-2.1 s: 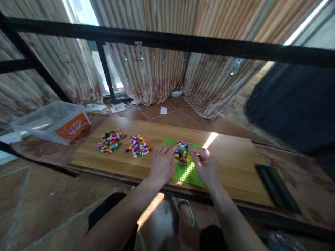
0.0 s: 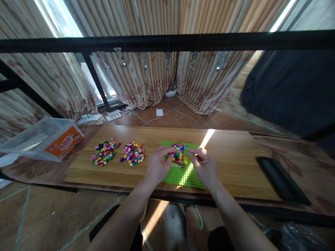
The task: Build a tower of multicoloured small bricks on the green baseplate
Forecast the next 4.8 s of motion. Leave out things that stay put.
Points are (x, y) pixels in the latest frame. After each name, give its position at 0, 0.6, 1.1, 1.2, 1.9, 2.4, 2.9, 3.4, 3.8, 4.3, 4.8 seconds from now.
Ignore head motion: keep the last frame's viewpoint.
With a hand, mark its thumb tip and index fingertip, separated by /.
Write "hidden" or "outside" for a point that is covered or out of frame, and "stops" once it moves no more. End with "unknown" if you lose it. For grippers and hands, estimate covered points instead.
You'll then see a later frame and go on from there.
left hand: (173, 155)/(178, 153) (174, 154)/(178, 155) (172, 153)/(176, 153) (172, 153)/(176, 153) (176, 152)/(174, 147) (178, 152)/(174, 148) (178, 151)/(174, 148) (143, 153)/(147, 152) (143, 156)/(146, 155) (144, 152)/(148, 152) (164, 149)/(166, 149)
right hand: (191, 154)/(187, 154) (191, 154)/(187, 153) (190, 154)/(186, 153) (190, 154)/(186, 153) (191, 154)/(187, 153) (190, 154)/(187, 151) (190, 154)/(187, 152) (189, 155)/(188, 152) (184, 157)/(184, 154) stops

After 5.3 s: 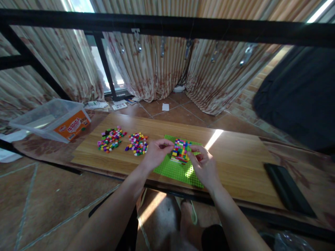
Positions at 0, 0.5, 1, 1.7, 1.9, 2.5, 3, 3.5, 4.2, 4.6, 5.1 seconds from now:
left hand: (175, 148)/(176, 148) (175, 148)/(176, 149) (177, 148)/(176, 148) (178, 148)/(175, 147) (178, 148)/(176, 148) (148, 140)/(148, 137) (152, 139)/(155, 138) (171, 145)/(173, 142) (177, 151)/(178, 149) (177, 151)/(177, 148) (178, 148)/(176, 147)

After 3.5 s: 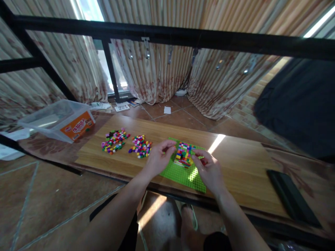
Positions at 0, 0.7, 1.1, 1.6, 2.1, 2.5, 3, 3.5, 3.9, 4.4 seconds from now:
left hand: (175, 149)/(177, 146) (181, 154)/(181, 152) (180, 154)/(180, 152) (182, 152)/(179, 151) (182, 151)/(179, 150) (182, 152)/(179, 150) (182, 151)/(178, 150) (147, 145)/(151, 144) (142, 148)/(147, 146) (151, 151)/(156, 151)

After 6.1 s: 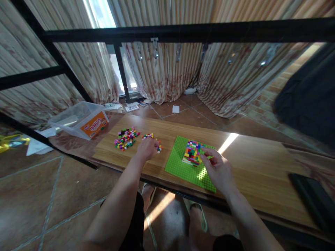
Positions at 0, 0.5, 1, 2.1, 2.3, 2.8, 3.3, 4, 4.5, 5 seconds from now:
left hand: (156, 148)/(159, 150) (156, 148)/(157, 150) (161, 141)/(162, 141) (180, 139)/(179, 139) (184, 146)/(184, 144) (189, 149)/(189, 149) (191, 151)/(189, 148) (190, 151)/(189, 147) (191, 151)/(189, 147) (158, 143)/(159, 142)
right hand: (203, 156)/(201, 151) (203, 156)/(201, 151) (203, 156)/(201, 151) (208, 148)/(204, 147) (199, 151)/(194, 149) (192, 153)/(188, 150) (191, 153)/(190, 150) (195, 151)/(200, 142) (194, 152)/(198, 144) (208, 148)/(208, 145)

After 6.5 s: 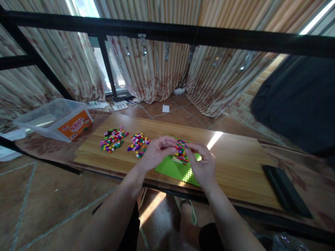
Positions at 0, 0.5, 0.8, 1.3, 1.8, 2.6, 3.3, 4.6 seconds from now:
left hand: (178, 150)/(177, 144) (183, 152)/(184, 145) (183, 152)/(185, 145) (183, 153)/(184, 145) (174, 147)/(174, 145) (176, 149)/(177, 148) stops
right hand: (188, 150)/(186, 146) (185, 152)/(181, 147) (184, 153)/(181, 147) (184, 154)/(181, 150) (189, 153)/(185, 151) (185, 153)/(184, 152) (188, 151)/(186, 151) (187, 149)/(188, 144)

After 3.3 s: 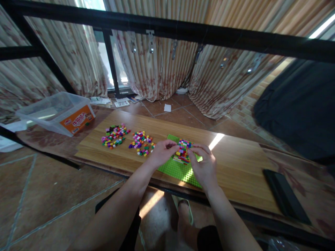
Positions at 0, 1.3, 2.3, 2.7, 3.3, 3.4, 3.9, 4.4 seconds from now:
left hand: (180, 148)/(179, 148) (179, 148)/(178, 150) (172, 151)/(174, 149) (147, 147)/(148, 146) (139, 156)/(139, 152) (140, 155)/(140, 152) (160, 161)/(156, 156) (194, 161)/(191, 157)
right hand: (190, 151)/(188, 151) (189, 149)/(190, 144) (186, 151)/(191, 138) (174, 158)/(180, 142) (202, 148)/(201, 142) (205, 147)/(202, 141) (209, 147)/(203, 143) (206, 163)/(197, 158)

